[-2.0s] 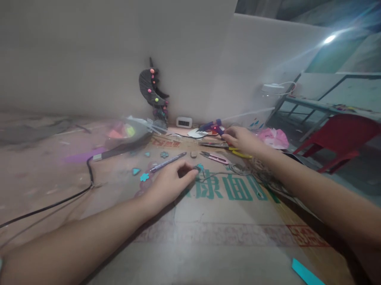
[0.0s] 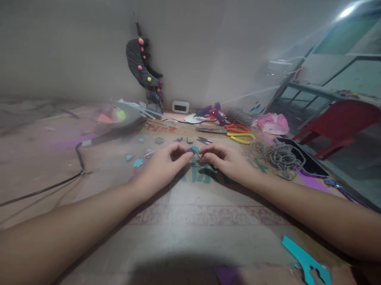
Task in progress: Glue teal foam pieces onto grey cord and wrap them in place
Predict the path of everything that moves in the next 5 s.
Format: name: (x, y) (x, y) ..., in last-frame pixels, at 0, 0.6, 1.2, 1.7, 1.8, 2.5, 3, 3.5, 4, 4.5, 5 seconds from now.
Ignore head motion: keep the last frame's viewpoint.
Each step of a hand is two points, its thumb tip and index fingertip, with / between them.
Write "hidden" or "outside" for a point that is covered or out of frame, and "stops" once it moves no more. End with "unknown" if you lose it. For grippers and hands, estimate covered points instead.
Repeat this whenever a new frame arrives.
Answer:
small teal foam piece: (195, 149) (196, 149) (199, 153) (196, 152) (197, 153) (198, 156) (197, 157) (196, 155) (197, 156) stops
left hand: (192, 153)/(190, 158) (193, 154)/(191, 158) (196, 154)/(194, 159) (192, 152)/(189, 160) (193, 153)/(190, 160) (196, 155)/(194, 163) (196, 157)/(196, 161) (199, 160)/(199, 160) (196, 159)/(199, 159) (194, 159)/(199, 161) (197, 159)/(201, 167)
right hand: (202, 155)/(198, 156) (197, 161)/(196, 149) (199, 154)/(201, 159) (204, 155)/(201, 157) (204, 155)/(201, 159) (199, 154)/(202, 158) (199, 154)/(201, 158) (199, 154)/(198, 159) (199, 156)/(196, 156) (202, 158)/(193, 154) (197, 157)/(201, 158)

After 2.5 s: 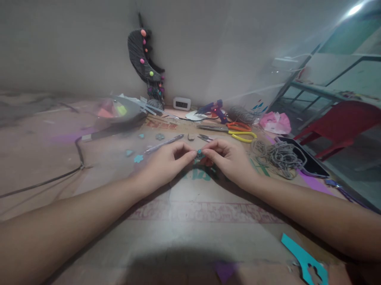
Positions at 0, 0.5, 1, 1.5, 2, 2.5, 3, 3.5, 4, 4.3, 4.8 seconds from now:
right hand: (200, 151)/(203, 155) (200, 151)/(202, 155) (201, 151)/(199, 156) (200, 153)/(197, 154) (203, 156)/(194, 151) (198, 154)/(202, 155) (195, 155)/(202, 156) (198, 154)/(200, 156) (199, 150)/(203, 153) (199, 149)/(204, 153) (199, 153)/(201, 157)

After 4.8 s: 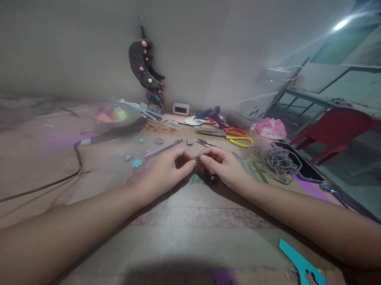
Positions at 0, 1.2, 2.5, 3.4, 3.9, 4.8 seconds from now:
blue hot glue gun: (211, 114) (211, 114) (235, 103) (237, 163) stops
grey cord: (200, 159) (203, 152) (212, 161) (202, 165) stops
right hand: (197, 158)/(199, 162) (206, 151)/(205, 154) (227, 116)/(227, 119) (223, 170)/(228, 171) stops

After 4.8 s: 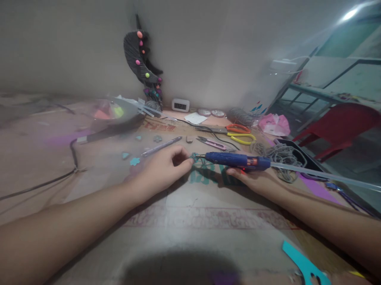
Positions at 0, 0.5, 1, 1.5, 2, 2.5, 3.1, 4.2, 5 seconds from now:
blue hot glue gun: (238, 162) (236, 162) (250, 153) (214, 109) stops
grey cord: (202, 164) (203, 164) (208, 159) (213, 158) (213, 157) (203, 157) (201, 160) stops
right hand: (224, 167)/(228, 172) (223, 169)/(233, 172) (235, 161)/(231, 163) (211, 114)/(212, 115) (211, 119)/(215, 118) (202, 150)/(201, 143) (198, 159)/(201, 167) (199, 153)/(201, 162) (198, 156)/(202, 162)

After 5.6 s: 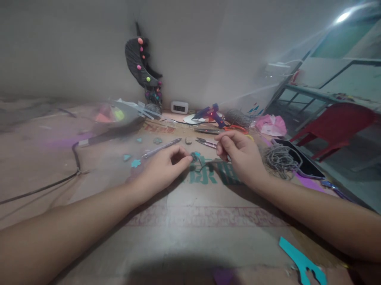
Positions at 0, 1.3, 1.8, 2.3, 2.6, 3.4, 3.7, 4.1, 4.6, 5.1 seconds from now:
small teal foam piece: (195, 156) (195, 155) (195, 155) (195, 156) (196, 156) (196, 156) (197, 156) (197, 154) (204, 154) (204, 154)
left hand: (192, 157)/(187, 164) (191, 157)/(187, 163) (191, 157)/(187, 163) (192, 157)/(186, 163) (191, 157)/(186, 163) (191, 157)/(188, 163) (192, 158)/(188, 164) (193, 157)/(189, 162) (193, 154)/(193, 162) (198, 163)/(198, 165)
right hand: (219, 135)/(215, 141) (209, 148)/(208, 150) (211, 153)/(209, 153) (222, 154)/(218, 170) (213, 162)/(211, 172) (214, 155)/(215, 158) (209, 157)/(210, 166) (194, 173)/(193, 147) (195, 162)/(203, 166) (195, 162)/(204, 166)

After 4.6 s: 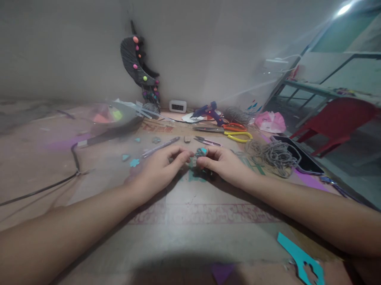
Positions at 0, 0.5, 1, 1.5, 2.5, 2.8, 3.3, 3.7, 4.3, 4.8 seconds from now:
small teal foam piece: (202, 152) (202, 152) (205, 151) (200, 156) (197, 157) (197, 156) (195, 153) (195, 153) (193, 151) (192, 151)
grey cord: (199, 157) (198, 156) (202, 155) (197, 159) (200, 162) (201, 161) (204, 164) (206, 162) (203, 160) (202, 159)
pink thread snips: (208, 142) (208, 142) (208, 142) (208, 142) (208, 142) (208, 142) (208, 142) (207, 141) (207, 148) (205, 151)
left hand: (191, 152)/(191, 160) (196, 162)/(197, 163) (182, 148)/(181, 156) (190, 153)/(193, 153) (195, 160)/(194, 162) (194, 159)/(193, 162) (192, 155)/(189, 161) (193, 155)/(189, 161) stops
right hand: (193, 160)/(201, 165) (194, 160)/(203, 164) (195, 156)/(204, 160) (193, 164)/(203, 168) (199, 156)/(201, 164) (201, 153)/(200, 154) (209, 141)/(209, 141) (209, 143)/(204, 138) (214, 148)/(200, 138) (212, 152)/(199, 144)

